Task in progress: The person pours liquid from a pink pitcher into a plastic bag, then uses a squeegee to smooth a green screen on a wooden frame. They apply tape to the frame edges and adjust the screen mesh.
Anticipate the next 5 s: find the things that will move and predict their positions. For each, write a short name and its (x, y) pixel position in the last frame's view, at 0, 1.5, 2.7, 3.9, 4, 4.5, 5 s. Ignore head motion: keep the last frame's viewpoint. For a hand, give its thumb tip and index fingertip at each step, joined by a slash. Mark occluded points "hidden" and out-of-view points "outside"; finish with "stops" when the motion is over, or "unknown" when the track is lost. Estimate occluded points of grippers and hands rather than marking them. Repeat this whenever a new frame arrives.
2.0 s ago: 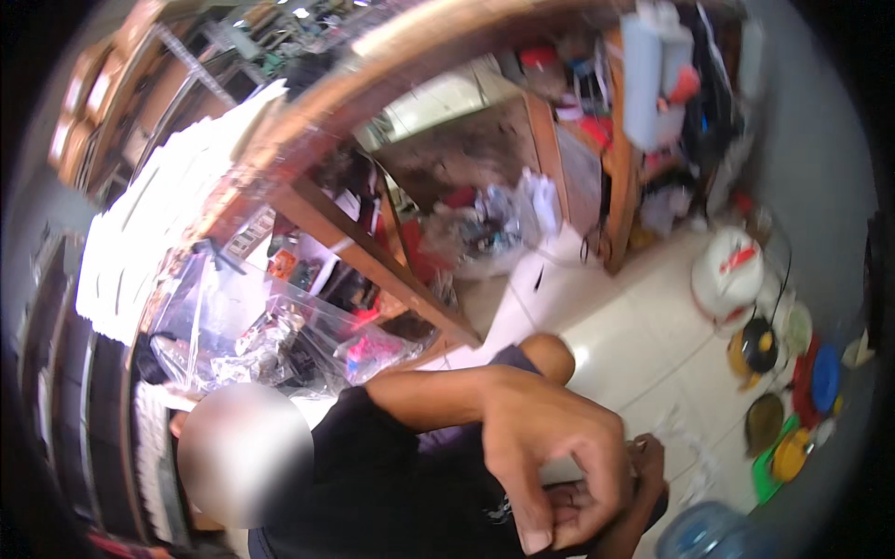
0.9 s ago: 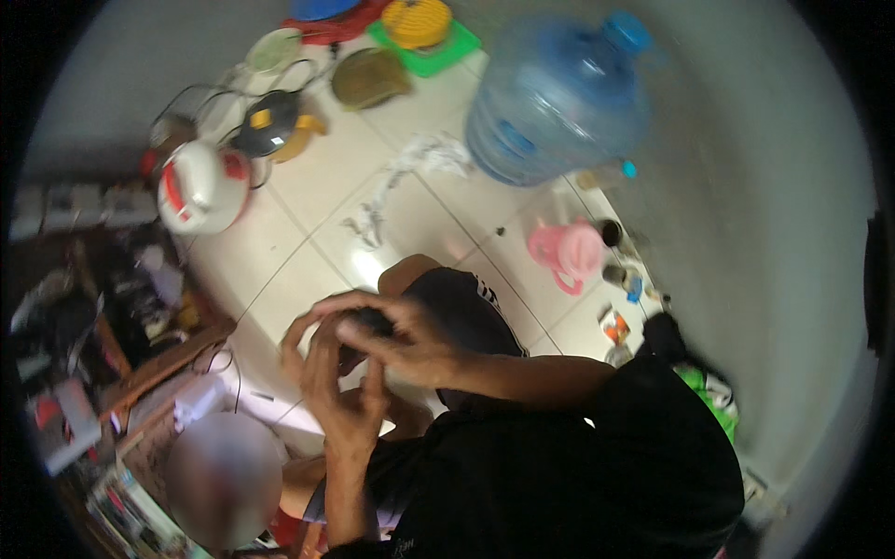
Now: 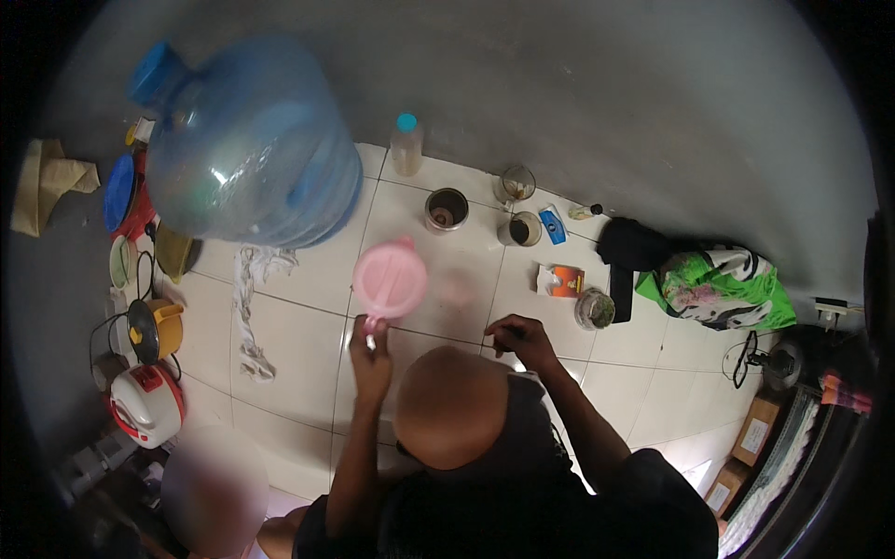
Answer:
small black cloth: (506, 337) hidden outside stops

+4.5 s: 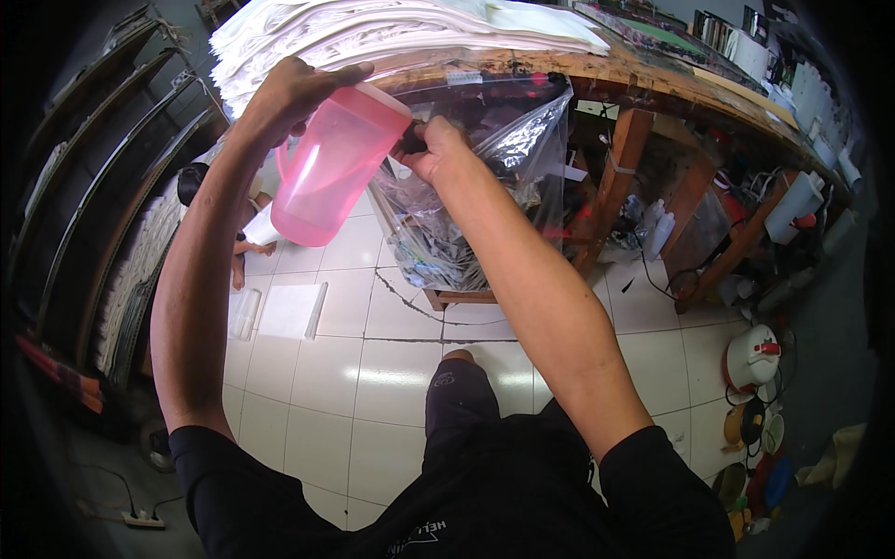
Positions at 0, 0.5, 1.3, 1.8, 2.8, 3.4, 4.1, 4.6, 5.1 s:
pink plastic pitcher: (337, 165) (335, 164) (340, 164) (342, 166) (334, 164) (337, 161) (300, 317) (529, 293) (696, 489)
small black cloth: (413, 140) (413, 140) (419, 144) (414, 140) (411, 141) (417, 142) (419, 99) (422, 50) (611, 495)
left hand: (368, 72)/(325, 111) (369, 72)/(330, 108) (352, 65)/(306, 113) (358, 69)/(314, 114) (364, 70)/(321, 110) (334, 68)/(297, 118) (229, 282)/(255, 263) (449, 265)/(466, 272) (660, 416)/(649, 419)
right hand: (413, 128)/(407, 120) (414, 128)/(408, 122) (410, 124)/(411, 125) (426, 118)/(407, 119) (423, 121)/(411, 118) (406, 115)/(406, 116) (350, 127)/(360, 113) (425, 67)/(441, 61) (611, 489)/(614, 482)

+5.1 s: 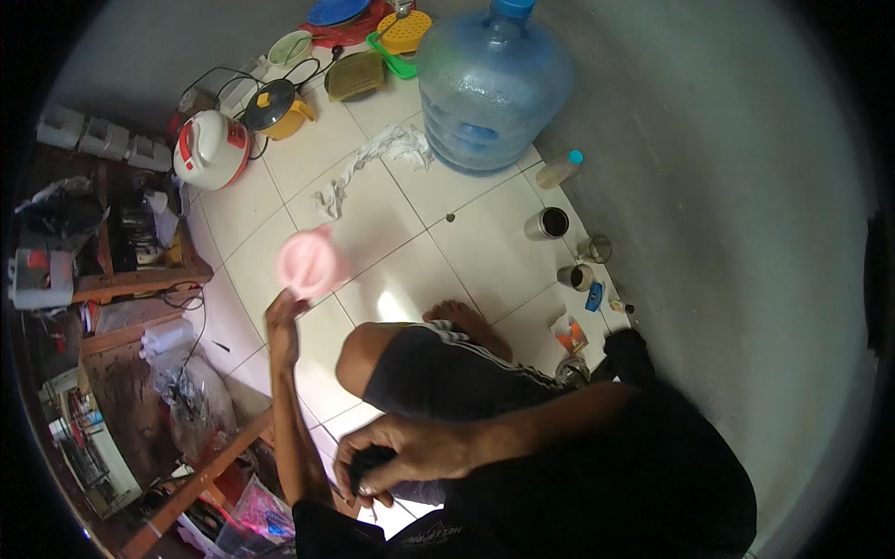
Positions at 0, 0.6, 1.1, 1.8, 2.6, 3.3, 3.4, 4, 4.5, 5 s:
pink plastic pitcher: (310, 264) (504, 196) (499, 212) stops
small black cloth: (371, 468) (422, 342) (393, 244) (83, 333) hidden hidden hidden hidden hidden hidden
left hand: (291, 295)/(307, 291) (496, 232)/(503, 222) (306, 255)/(291, 242) (77, 454)/(78, 455) unknown
right hand: (359, 495)/(351, 491) (410, 366)/(397, 345) (382, 249)/(377, 232) (397, 220)/(392, 215) unknown

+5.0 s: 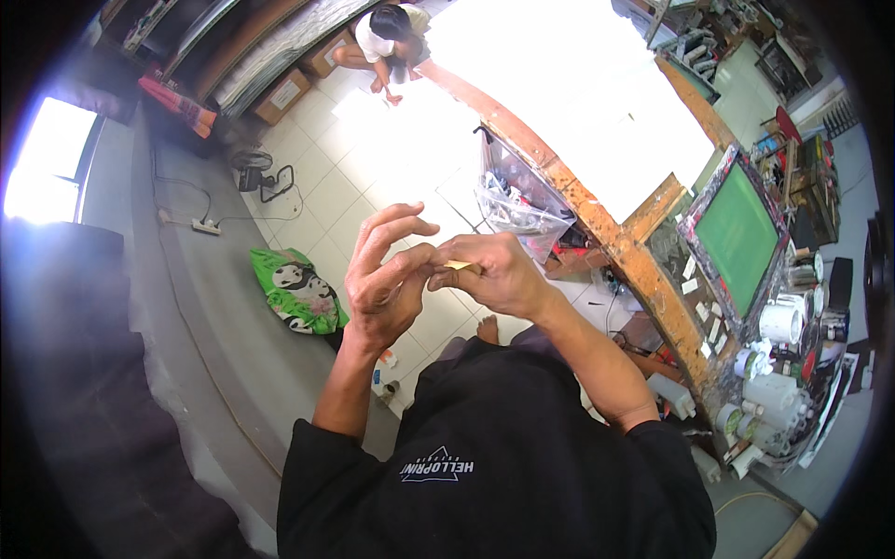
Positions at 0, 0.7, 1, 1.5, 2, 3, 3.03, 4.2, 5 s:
small black cloth: hidden hidden hidden (475, 212) (500, 222) (530, 235) (532, 231) (404, 291) (459, 273)
strip of brown tape: (456, 266) (426, 320) (395, 357) (445, 266) (425, 260) (327, 456) (330, 446) (380, 320) (334, 385)
left hand: (429, 260)/(434, 257) (316, 390)/(264, 407) (290, 445)/(235, 469) (409, 285)/(399, 279) (397, 259)/(392, 265) (219, 535)/(179, 520) (232, 517)/(190, 508) (349, 350)/(341, 355) (155, 518)/(147, 504)
right hand: (429, 287)/(430, 266) (519, 259)/(515, 244) (547, 256)/(541, 245) (472, 222)/(449, 199) (446, 269)/(417, 236) (523, 226)/(524, 223) (526, 223)/(528, 223) (401, 299)/(367, 280) (474, 275)/(459, 264)

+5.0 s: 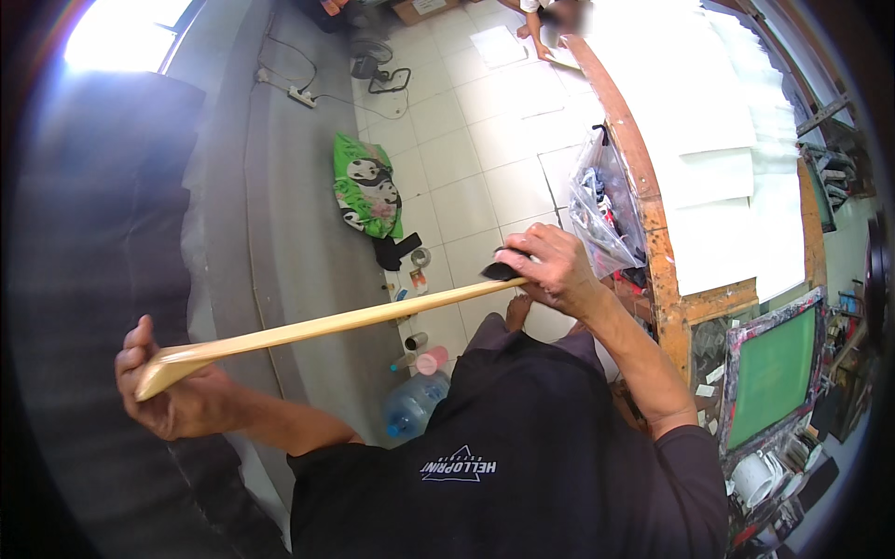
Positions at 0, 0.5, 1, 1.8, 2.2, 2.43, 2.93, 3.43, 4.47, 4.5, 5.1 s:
small black cloth: (505, 267) (569, 242) (427, 284) (556, 255) (569, 253) (613, 212) (525, 204) hidden hidden hidden hidden
strip of brown tape: (336, 323) (333, 284) (380, 249) (393, 295) (410, 310) (414, 305) (455, 284) (459, 286) (619, 290) (640, 299) (813, 362)
left hand: (136, 374)/(134, 360) (267, 247)/(238, 227) (362, 246)/(351, 235) (269, 290)/(269, 281) (343, 309)/(339, 305) (395, 323)/(394, 317) (462, 311)/(460, 302) (438, 337)/(427, 325) (484, 189)/(479, 171) (511, 187)/(505, 165) (814, 290)/(813, 272)
right hand: (520, 273)/(510, 258) (569, 228)/(559, 226) (377, 292)/(366, 244) (493, 302)/(479, 290) (566, 251)/(574, 252) (586, 221)/(607, 209) (489, 301)/(471, 258) (481, 260)/(475, 239) (689, 380)/(704, 368) (702, 393)/(716, 384) (796, 426)/(796, 428)

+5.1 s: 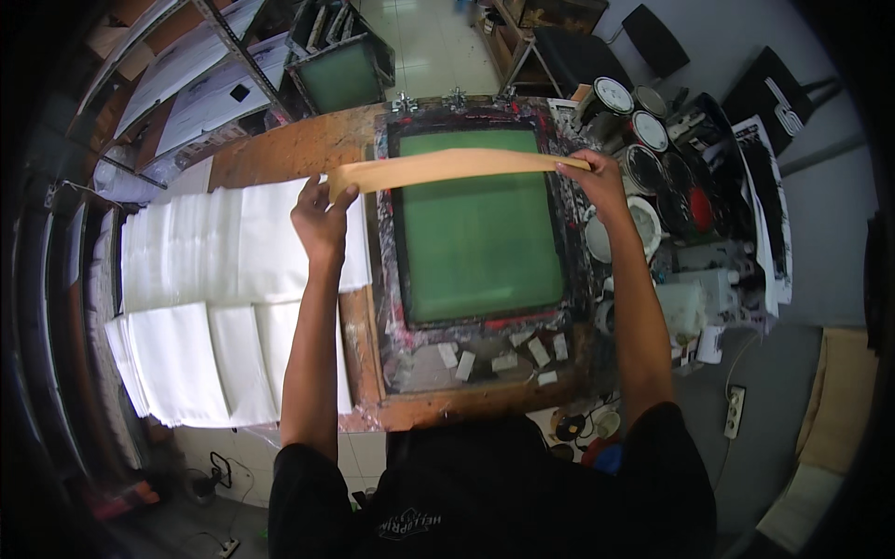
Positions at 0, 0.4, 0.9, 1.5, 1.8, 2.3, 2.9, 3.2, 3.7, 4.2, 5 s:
strip of brown tape: (459, 164) (471, 121) (466, 127) stops
left hand: (351, 189)/(336, 184) (385, 133)/(371, 132) (390, 142)/(378, 138) (393, 143)/(384, 143) (393, 143)/(384, 143) (392, 140)/(381, 143) (392, 141)/(380, 142) (392, 141)/(381, 143) (396, 138)/(385, 144) (399, 137)/(387, 143) (393, 140)/(381, 145)
right hand: (558, 168)/(562, 166) (534, 124)/(545, 125) (528, 131)/(543, 127) stops

